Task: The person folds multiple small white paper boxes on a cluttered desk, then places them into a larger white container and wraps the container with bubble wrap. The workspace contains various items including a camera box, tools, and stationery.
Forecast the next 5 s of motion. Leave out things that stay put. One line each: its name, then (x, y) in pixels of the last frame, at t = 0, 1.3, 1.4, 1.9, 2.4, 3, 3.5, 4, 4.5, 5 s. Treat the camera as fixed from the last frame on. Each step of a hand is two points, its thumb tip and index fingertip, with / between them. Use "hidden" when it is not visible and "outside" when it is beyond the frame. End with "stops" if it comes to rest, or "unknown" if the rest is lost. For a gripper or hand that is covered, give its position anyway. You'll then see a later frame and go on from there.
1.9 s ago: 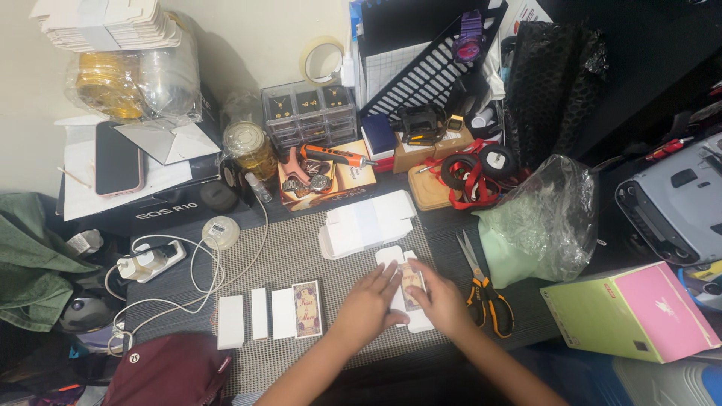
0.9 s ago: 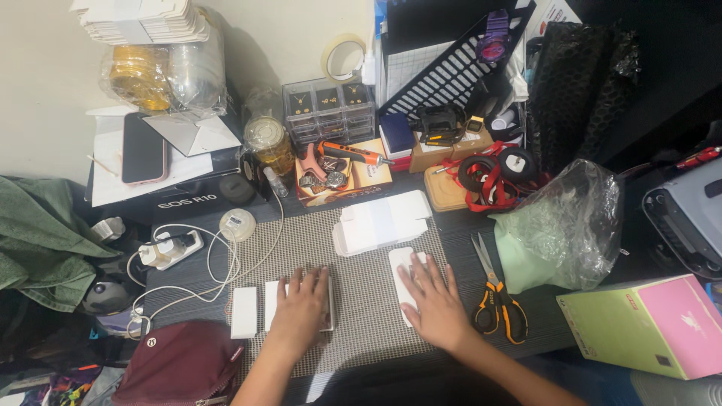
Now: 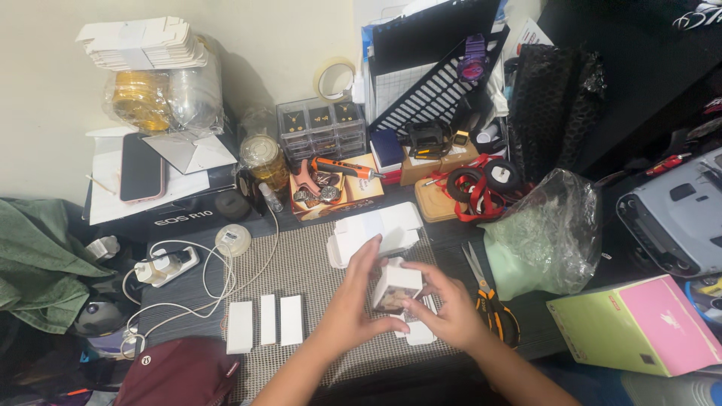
small white box with picture: (397, 290) (400, 287) (400, 287) (400, 299) (397, 294) (392, 285) (382, 290) (383, 292) (398, 306) (405, 302)
left hand: (405, 333)/(375, 245) (394, 306)/(390, 267) (394, 306)/(388, 267) (397, 324)/(396, 279) (397, 320)/(385, 274) (404, 301)/(389, 262) (395, 308)/(406, 269) (386, 316)/(398, 269) (390, 328)/(391, 287) (413, 339)/(393, 264)
right hand: (407, 304)/(404, 266) (433, 290)/(418, 251) (438, 283)/(423, 249) (427, 298)/(421, 281) (433, 302)/(433, 292) (422, 289)/(417, 264) (409, 304)/(411, 270) (422, 288)/(414, 263) (419, 301)/(412, 281) (415, 310)/(419, 274)

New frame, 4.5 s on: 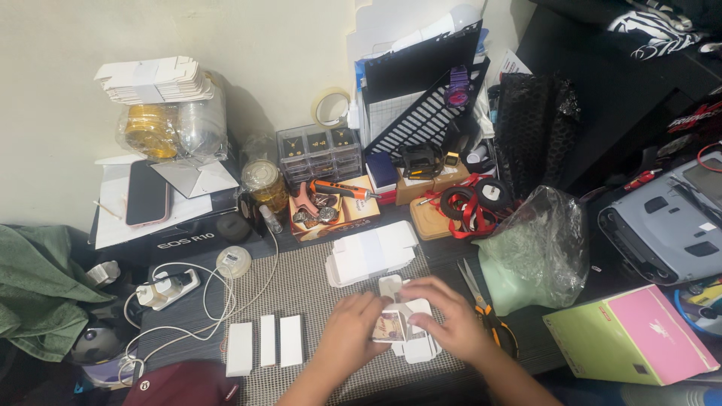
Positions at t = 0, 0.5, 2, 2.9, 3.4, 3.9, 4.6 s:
small white box with picture: (394, 323) (400, 320) (399, 326) (397, 314) (394, 315) (389, 309) (416, 339)
left hand: (387, 345)/(387, 305) (410, 355)/(388, 282) (380, 310)/(384, 313) (402, 355)/(391, 316) (405, 353)/(400, 314) (400, 352)/(402, 316) (293, 344)/(310, 311)
right hand: (414, 318)/(407, 298) (411, 327)/(414, 292) (402, 316)/(397, 294) (406, 314)/(404, 292) (402, 321)/(401, 288) (395, 325)/(397, 285) (381, 339)/(387, 292)

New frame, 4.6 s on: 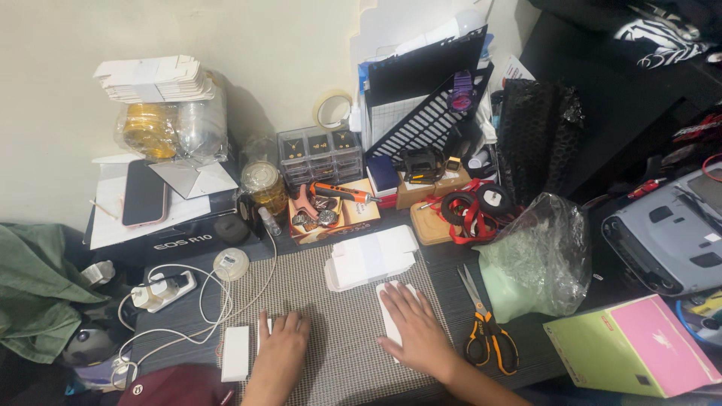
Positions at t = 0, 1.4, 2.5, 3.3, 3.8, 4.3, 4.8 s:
small white paper box: (290, 333) (419, 303) (408, 307) (410, 302) (417, 317) (400, 298) (402, 305)
left hand: (291, 343)/(308, 310) (407, 316)/(420, 279) (408, 323)/(407, 280) (397, 322)/(406, 284) (403, 330)/(414, 294) (402, 318)/(390, 283) (404, 316)/(399, 290)
right hand: (380, 340)/(386, 292) (427, 303)/(426, 273) (418, 315)/(417, 284) (433, 299)/(429, 269) (436, 295)/(432, 293) (434, 299)/(440, 296) (423, 311)/(420, 283)

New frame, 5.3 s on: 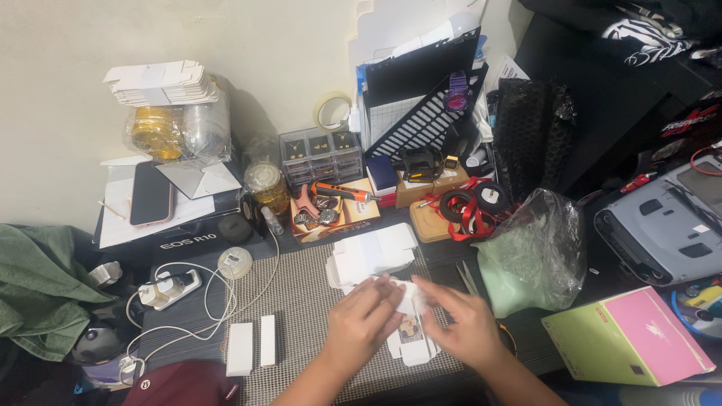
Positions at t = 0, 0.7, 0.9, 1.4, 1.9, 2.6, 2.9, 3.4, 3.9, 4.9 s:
small white paper box: (403, 298) (402, 325) (402, 335) (408, 342) (392, 348) (394, 328) (383, 310) (395, 315) (392, 314) (391, 346)
left hand: (400, 313)/(400, 288) (396, 321)/(401, 291) (397, 323)/(401, 293) (400, 331)/(403, 299) (396, 321)/(400, 298) (388, 301)/(377, 300) (383, 299)/(375, 291) (393, 315)/(391, 310) (397, 340)/(382, 310) (275, 338)/(261, 313)
right hand: (425, 311)/(418, 277) (420, 302)/(417, 287) (420, 307)/(414, 291) (427, 293)/(429, 282) (422, 317)/(423, 311) (401, 310)/(399, 300) (398, 320)/(397, 304) (405, 308)/(398, 301) (402, 309)/(408, 286) (382, 323)/(380, 292)

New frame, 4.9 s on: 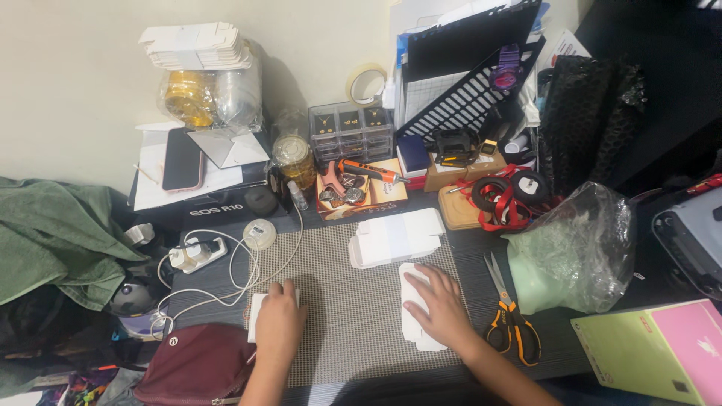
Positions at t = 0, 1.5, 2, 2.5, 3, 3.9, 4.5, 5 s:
small white paper box: (292, 302) (424, 290) (422, 288) (429, 296) (425, 299) (422, 289) (414, 294) (419, 294)
left hand: (301, 308)/(289, 282) (410, 298)/(422, 273) (407, 297)/(416, 270) (418, 311)/(424, 278) (419, 315)/(423, 281) (417, 309)/(411, 275) (421, 307)/(416, 271) (413, 310)/(422, 274)
right hand: (407, 305)/(407, 275) (432, 302)/(432, 271) (454, 286)/(443, 257) (445, 295)/(443, 277) (446, 296)/(443, 282) (442, 308)/(449, 293) (438, 298)/(434, 271) (431, 307)/(430, 273)

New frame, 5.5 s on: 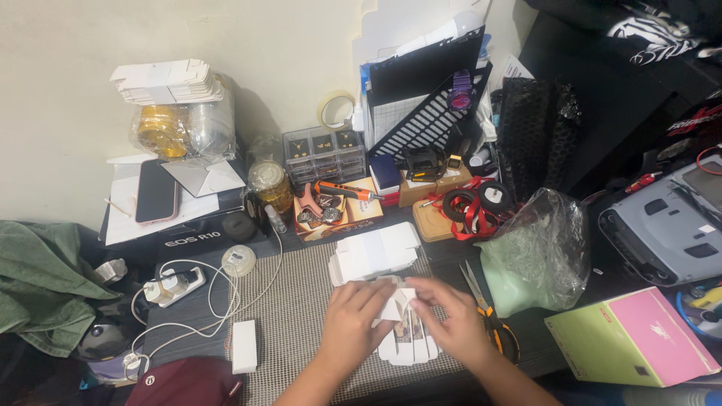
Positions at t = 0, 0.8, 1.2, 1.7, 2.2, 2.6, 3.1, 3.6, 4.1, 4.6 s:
small white paper box: (395, 304) (409, 342) (415, 326) (401, 316) (389, 314) (368, 312) (382, 333) stops
small white paper box: (245, 346) (245, 346) (245, 346) (245, 346) (245, 346) (245, 346) (236, 338) (334, 313) (389, 308) (392, 304)
left hand: (389, 323)/(391, 286) (396, 342)/(400, 304) (401, 331)/(400, 291) (391, 314)/(386, 300) (379, 312)/(370, 316) (341, 320)/(331, 313) (269, 336)/(240, 319) (343, 324)/(327, 291) (393, 324)/(389, 290) (400, 321)/(395, 291)
right hand: (413, 302)/(410, 279) (418, 304)/(419, 299) (408, 323)/(415, 314) (401, 319)/(403, 290) (387, 320)/(384, 299) (374, 318)/(377, 295) (370, 319)/(373, 305) (377, 316)/(375, 300) (395, 320)/(397, 284) (408, 317)/(405, 285)

